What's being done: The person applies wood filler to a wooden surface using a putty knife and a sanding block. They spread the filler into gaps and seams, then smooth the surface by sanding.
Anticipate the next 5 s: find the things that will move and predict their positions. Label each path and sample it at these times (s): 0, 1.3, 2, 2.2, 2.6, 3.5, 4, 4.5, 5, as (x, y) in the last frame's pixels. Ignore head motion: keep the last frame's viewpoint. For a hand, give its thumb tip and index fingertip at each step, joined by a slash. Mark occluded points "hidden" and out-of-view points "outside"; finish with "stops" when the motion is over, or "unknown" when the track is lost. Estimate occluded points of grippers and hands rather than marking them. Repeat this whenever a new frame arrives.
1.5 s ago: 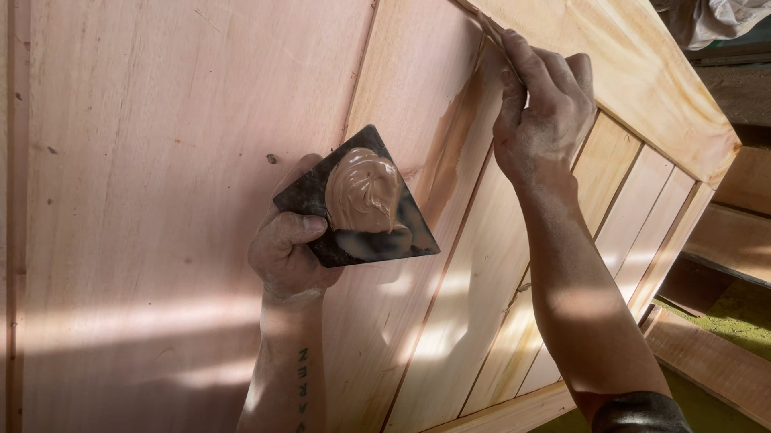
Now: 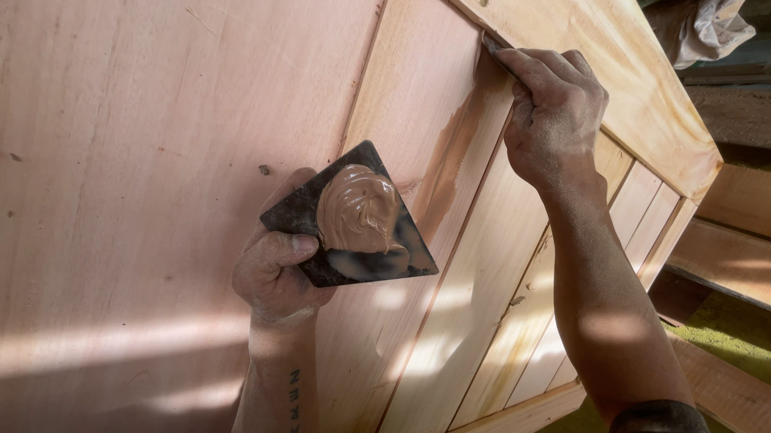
dark metal plate with a blob of wood filler: (352, 221) (334, 207) (341, 197) (342, 196) (342, 198) (344, 199) (343, 244) outside outside
thin metal putty scraper: (500, 53) (439, 197) (466, 85) (444, 167) (442, 217) outside (586, 379) outside outside
left hand: (295, 242)/(331, 198) (286, 230)/(317, 164) (295, 211)/(325, 147) (294, 209)/(325, 144) (293, 211)/(326, 146) (293, 211)/(324, 147) (294, 252)/(330, 207) outside outside
right hand: (527, 74)/(504, 55) (473, 210)/(443, 189) (491, 92)/(472, 79) (470, 177)/(447, 164) (470, 218)/(441, 209) (538, 4)/outside (610, 402)/(598, 370) outside outside

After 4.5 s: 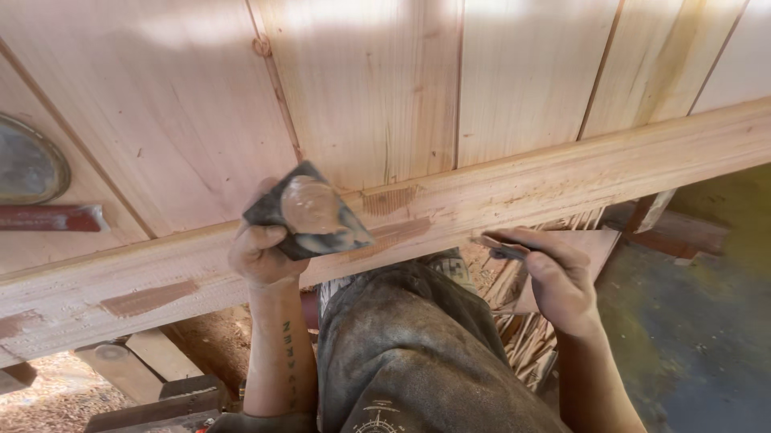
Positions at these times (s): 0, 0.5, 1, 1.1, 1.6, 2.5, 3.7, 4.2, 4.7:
dark metal plate with a blob of wood filler: (308, 214) (251, 204) (257, 206) (250, 204) (323, 231) (548, 318) (736, 270) (754, 148) (729, 161)
thin metal putty scraper: (504, 247) (416, 208) (412, 202) (364, 214) (459, 335) (623, 413) (768, 311) outside outside
left hand: (271, 232)/(290, 190) (222, 219)/(239, 173) (227, 223)/(243, 161) (224, 222)/(240, 166) (284, 246)/(312, 181) (541, 324)/(548, 292) (737, 269)/(728, 246) (752, 144)/(758, 122) (720, 163)/(732, 143)
right hand: (525, 250)/(502, 226) (386, 229)/(394, 205) (399, 198)/(400, 180) (361, 207)/(364, 194) (498, 350)/(473, 306) (602, 432)/(621, 400) outside/(770, 314) outside outside

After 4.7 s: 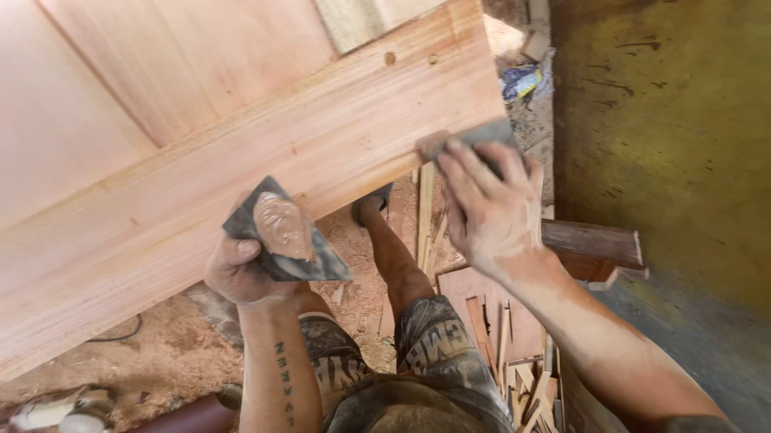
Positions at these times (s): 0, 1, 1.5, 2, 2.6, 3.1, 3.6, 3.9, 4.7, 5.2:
dark metal plate with a blob of wood filler: (283, 233) (288, 261) (235, 262) (191, 282) (218, 265) (395, 230) (515, 221) (560, 159) outside (439, 83)
thin metal putty scraper: (470, 147) (547, 124) (426, 165) (474, 150) (354, 230) (489, 261) (704, 157) outside outside outside
left hand: (248, 246)/(269, 207) (253, 261)/(284, 232) (192, 261)/(231, 229) (159, 280)/(192, 253) (164, 284)/(196, 222) (359, 246)/(356, 197) (494, 248)/(478, 204) (528, 197)/(486, 150) outside (470, 109)/(448, 96)
right hand: (445, 181)/(442, 150) (526, 151)/(527, 119) (416, 191)/(431, 169) (456, 200)/(449, 170) (366, 250)/(365, 217) (498, 295)/(483, 235) (729, 190)/(697, 154) outside outside outside

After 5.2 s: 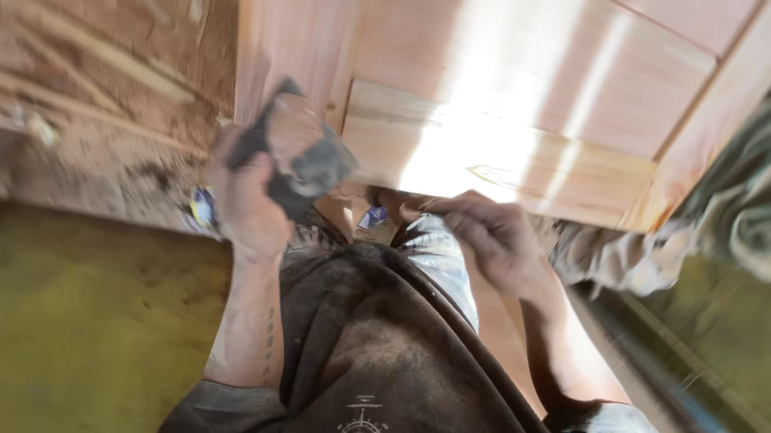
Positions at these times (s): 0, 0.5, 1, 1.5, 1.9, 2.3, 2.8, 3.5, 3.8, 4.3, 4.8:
dark metal plate with a blob of wood filler: (293, 147) (302, 242) (298, 229) (309, 211) (305, 206) (285, 200) (252, 219) (254, 226) (256, 224) (230, 213) (245, 215)
thin metal putty scraper: (431, 209) (355, 136) (376, 102) (391, 63) (394, 52) (361, 122) (343, 118) (382, 62) (368, 50) (339, 142) (383, 141)
left hand: (264, 157)/(279, 148) (287, 269)/(288, 253) (283, 255)/(284, 239) (293, 240)/(292, 215) (290, 234)/(291, 211) (270, 233)/(268, 202) (237, 251)/(236, 221) (238, 255)/(235, 227) (239, 254)/(231, 221) (208, 245)/(204, 212) (224, 249)/(218, 214)
right hand: (443, 220)/(426, 212) (361, 175)/(343, 160) (376, 138)/(363, 131) (394, 106)/(378, 93) (392, 84)/(372, 65) (357, 152)/(363, 120) (348, 149)/(329, 129) (376, 106)/(363, 89) (369, 75)/(364, 53) (344, 176)/(343, 142) (374, 179)/(359, 164)

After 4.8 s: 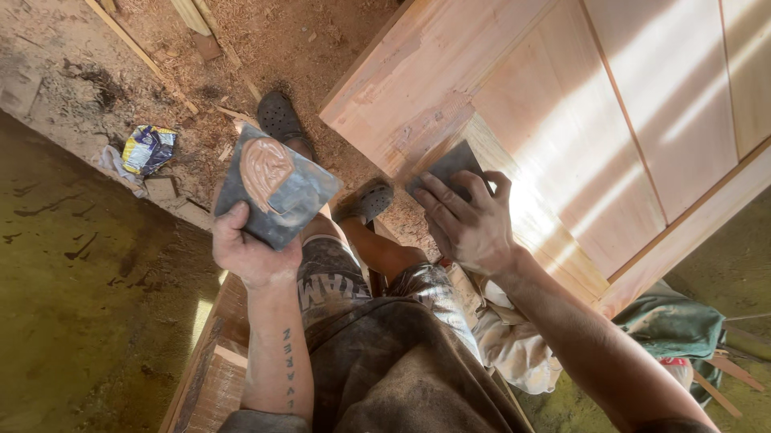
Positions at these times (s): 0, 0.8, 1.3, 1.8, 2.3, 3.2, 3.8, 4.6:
dark metal plate with a blob of wood filler: (273, 184) (277, 205) (322, 212) (479, 280) (540, 214) (388, 15) outside outside
thin metal putty scraper: (448, 176) (472, 132) (461, 239) (520, 323) (612, 305) (326, 154) (341, 139) (325, 165)
left hand: (235, 210)/(240, 170) (239, 231)/(245, 190) (294, 236)/(286, 192) (464, 281)/(470, 250) (529, 190)/(538, 195) outside/(413, 10) outside outside
right hand: (419, 206)/(417, 186) (449, 150)/(452, 126) (471, 239)/(448, 220) (537, 354)/(518, 309) (575, 330)/(600, 303) (317, 173)/(334, 160) (341, 134)/(347, 143) (325, 169)/(340, 155)

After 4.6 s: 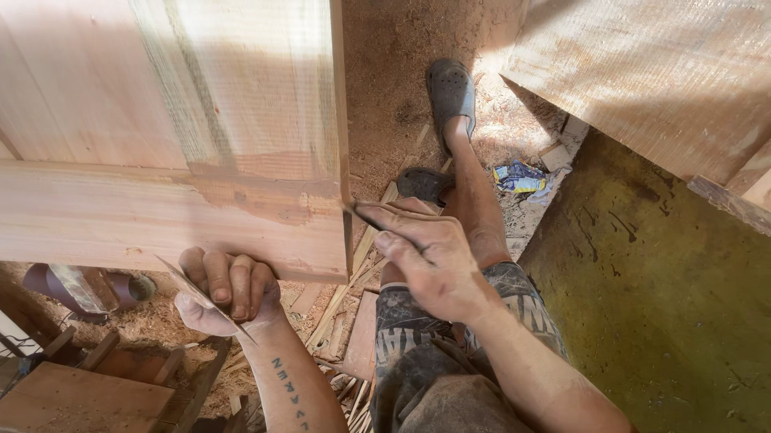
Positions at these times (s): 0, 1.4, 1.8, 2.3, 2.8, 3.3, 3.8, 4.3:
dark metal plate with a blob of wood filler: (205, 301) (215, 304) (238, 298) (324, 242) (322, 207) (286, 103) hidden hidden
thin metal putty scraper: (383, 227) (364, 225) (394, 249) (403, 257) (525, 121) (523, 229) hidden hidden
left hand: (188, 293)/(203, 291) (195, 295)/(211, 298) (215, 304)/(228, 268) (284, 255)/(287, 217) (238, 240)/(240, 169) (208, 186)/(174, 130) unknown
right hand: (384, 235)/(366, 203) (363, 209)/(352, 190) (417, 252)/(391, 225) (413, 317)/(410, 242) (504, 274)/(480, 175) (628, 293)/(550, 181) unknown

